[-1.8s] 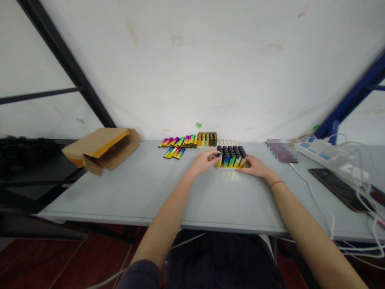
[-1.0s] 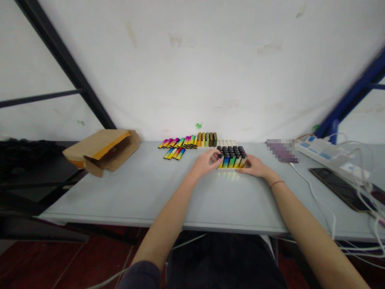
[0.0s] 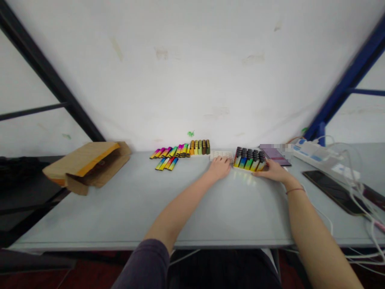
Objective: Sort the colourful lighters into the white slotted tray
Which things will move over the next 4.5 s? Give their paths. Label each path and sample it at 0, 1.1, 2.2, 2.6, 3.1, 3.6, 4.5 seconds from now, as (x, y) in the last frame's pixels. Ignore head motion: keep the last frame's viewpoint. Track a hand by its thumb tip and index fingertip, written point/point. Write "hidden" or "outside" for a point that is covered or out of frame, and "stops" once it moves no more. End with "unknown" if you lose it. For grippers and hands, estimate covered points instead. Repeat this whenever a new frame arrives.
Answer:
tray filled with black-topped lighters: (249, 160) (221, 147) stops
white slotted tray: (221, 157) (216, 174) stops
blue and gold lighter: (173, 164) (173, 164) (179, 165) (185, 166) (194, 169) (191, 168) (189, 166)
left hand: (229, 167)/(229, 162) (221, 187)/(227, 182) (179, 163)/(179, 163) (184, 168)/(188, 166) (197, 158)/(198, 163) (190, 154)/(193, 167) (186, 156)/(190, 167)
right hand: (252, 174)/(254, 167) (226, 155)/(228, 151) (224, 185)/(225, 167) stops

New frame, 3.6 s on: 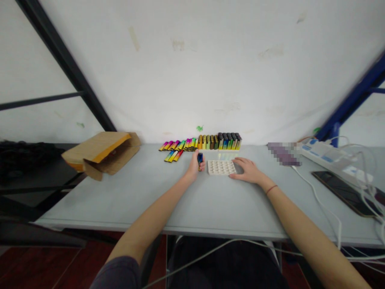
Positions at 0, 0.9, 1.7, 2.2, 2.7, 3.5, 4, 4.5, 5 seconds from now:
blue and gold lighter: (200, 160) (198, 158) (213, 154) (235, 157) stops
red and gold lighter: (177, 156) (177, 156) (177, 156) (177, 156) (177, 156) (189, 158) (200, 153) (200, 156) (199, 156)
left hand: (199, 147)/(202, 159) (195, 149)/(199, 160) (215, 151)/(215, 152) (232, 155)/(233, 153) (220, 153)/(221, 149) (188, 161)/(187, 161) (203, 154)/(202, 153) (198, 145)/(201, 156) (196, 149)/(199, 158)

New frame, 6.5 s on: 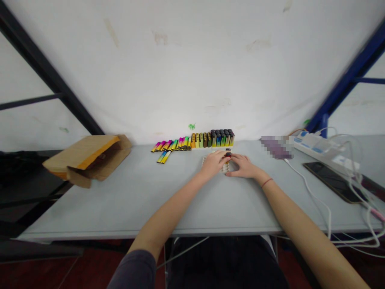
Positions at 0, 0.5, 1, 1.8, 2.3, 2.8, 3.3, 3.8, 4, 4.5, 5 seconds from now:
gold lighter: (166, 157) (166, 157) (173, 156) (185, 154) (195, 155) (193, 155) (193, 155) (196, 154) (194, 154) (191, 154) (191, 154)
left hand: (228, 158)/(230, 154) (224, 157)/(228, 153) (179, 147)/(180, 146) (189, 152)/(187, 153) (198, 145)/(198, 151) (190, 144)/(194, 157) (190, 149)/(194, 157) (191, 144)/(196, 154) (189, 142)/(196, 150) (188, 147)/(192, 155) (186, 150)/(192, 156)

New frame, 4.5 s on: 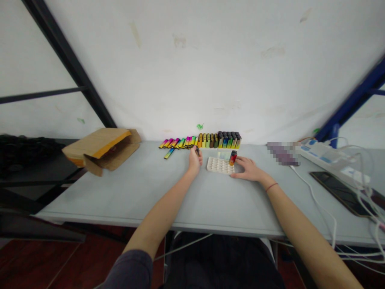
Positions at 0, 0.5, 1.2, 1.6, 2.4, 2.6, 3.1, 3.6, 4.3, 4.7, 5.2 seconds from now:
gold lighter: (197, 153) (197, 152) (200, 154) (222, 157) (231, 163) stops
blue and gold lighter: (169, 153) (169, 153) (169, 153) (169, 153) (169, 153) (169, 153) (170, 152) (182, 152) (203, 153) stops
left hand: (195, 145)/(199, 154) (194, 148)/(198, 154) (199, 146)/(203, 153) (226, 156)/(225, 154) (232, 162)/(234, 159) (230, 163)/(235, 157) (176, 148)/(173, 147) unknown

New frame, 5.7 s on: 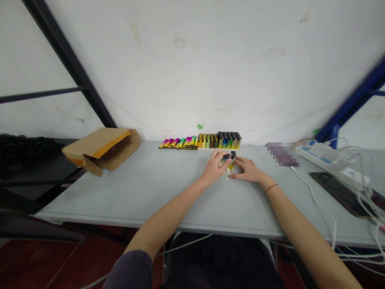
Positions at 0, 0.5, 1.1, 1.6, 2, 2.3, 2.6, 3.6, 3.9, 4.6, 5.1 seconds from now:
blue and gold lighter: (226, 159) (232, 164) stops
bunch of pink and gold lighters: (168, 143) (168, 143) (168, 143) (170, 142) (169, 143) (167, 145) (160, 152) (186, 153) (184, 154) (181, 154) (181, 154)
blue and gold lighter: hidden hidden hidden (177, 143) (176, 144) (174, 145) (167, 152) (197, 155) (198, 156) (202, 161) (200, 160)
left hand: (230, 159)/(229, 157) (236, 167)/(235, 163) (233, 167)/(235, 162) (175, 140)/(174, 137) (175, 144)/(177, 142) (173, 146)/(174, 143) (167, 154)/(167, 150) (197, 157)/(193, 150) (196, 157)/(191, 148) (201, 163)/(202, 161) (204, 148)/(204, 152)

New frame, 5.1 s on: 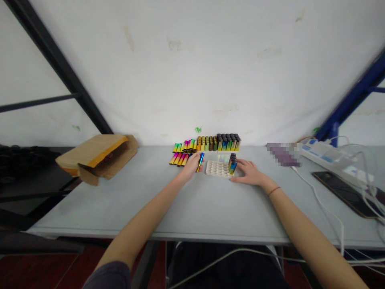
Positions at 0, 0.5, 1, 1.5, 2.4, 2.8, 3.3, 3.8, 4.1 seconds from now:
blue and gold lighter: (200, 163) (202, 158) (198, 159) (196, 159) (229, 169) (232, 168) stops
magenta and gold lighter: hidden hidden hidden hidden (193, 159) (193, 159) (197, 160) (201, 161) (198, 154)
left hand: (203, 151)/(204, 155) (203, 146)/(205, 157) (196, 153)/(198, 160) (194, 151)/(197, 160) (230, 171)/(232, 169) (230, 170)/(233, 166) (205, 158)/(205, 154) (201, 162)/(201, 160) (197, 150)/(199, 152)

